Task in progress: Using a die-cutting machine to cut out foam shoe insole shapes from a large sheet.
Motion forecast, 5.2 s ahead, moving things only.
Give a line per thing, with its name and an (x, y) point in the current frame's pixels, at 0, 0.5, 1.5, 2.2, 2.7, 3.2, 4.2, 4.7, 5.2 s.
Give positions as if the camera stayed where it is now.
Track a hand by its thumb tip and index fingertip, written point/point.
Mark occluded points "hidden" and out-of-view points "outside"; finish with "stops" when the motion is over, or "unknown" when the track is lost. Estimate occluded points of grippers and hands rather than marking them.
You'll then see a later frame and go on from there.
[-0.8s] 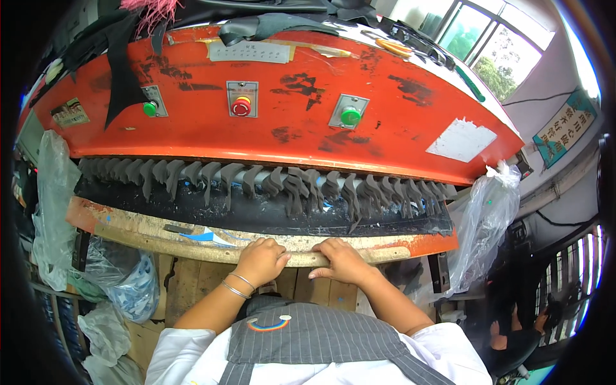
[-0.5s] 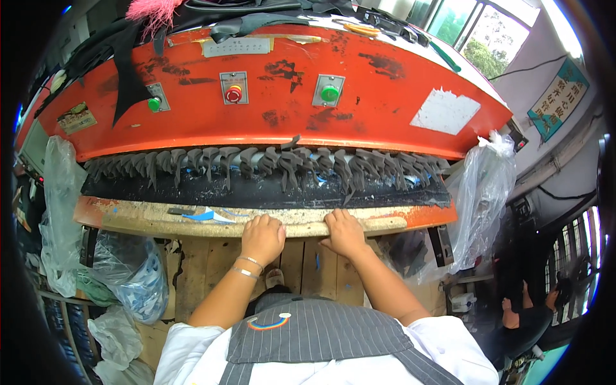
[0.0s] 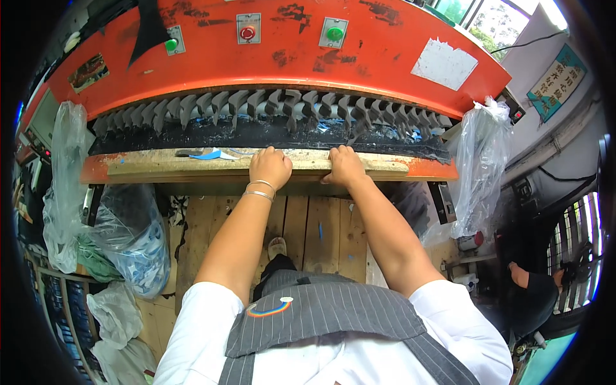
curved metal cutting die: hidden (298, 79) (315, 91) (315, 79) (315, 79) (315, 79) (315, 79) (320, 86) (344, 75)
sliding cutting table with wooden edge: (269, 142) (277, 123) (277, 123) (277, 123) (277, 123) (274, 122) (283, 136) (291, 169) (291, 169)
left hand: (285, 158)/(280, 162) (300, 113)/(293, 113) (300, 108)/(307, 99) (283, 84)/(282, 80) (175, 39)/(151, 44) (305, 154)/(302, 156) (308, 158)/(295, 164) (318, 122)/(312, 117) (324, 113)/(322, 100)
right hand: (324, 183)/(333, 159) (323, 133)/(324, 129) (314, 133)/(317, 107) (317, 118)/(327, 83) (329, 56)/(342, 56) (330, 180)/(337, 160) (343, 184)/(349, 163) (324, 104)/(324, 96) (347, 97)/(341, 96)

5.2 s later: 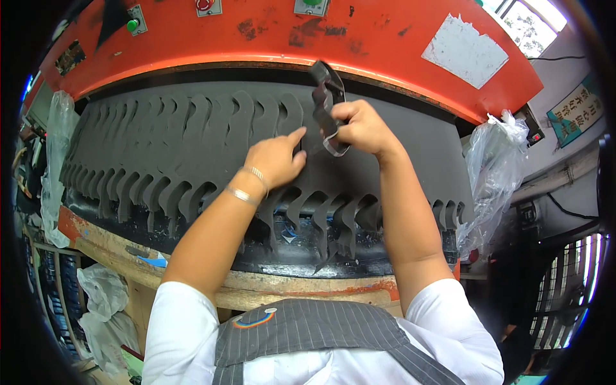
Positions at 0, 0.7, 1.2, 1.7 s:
curved metal cutting die: (329, 108) (311, 138) (294, 111) hidden
left hand: (300, 155)/(300, 131) (289, 145)/(299, 130) (87, 60)/(72, 68) (115, 115)/(95, 94)
right hand: (334, 137)/(325, 133) (295, 191)/(314, 150) (283, 60)/(319, 21) (263, 175)/(281, 164)

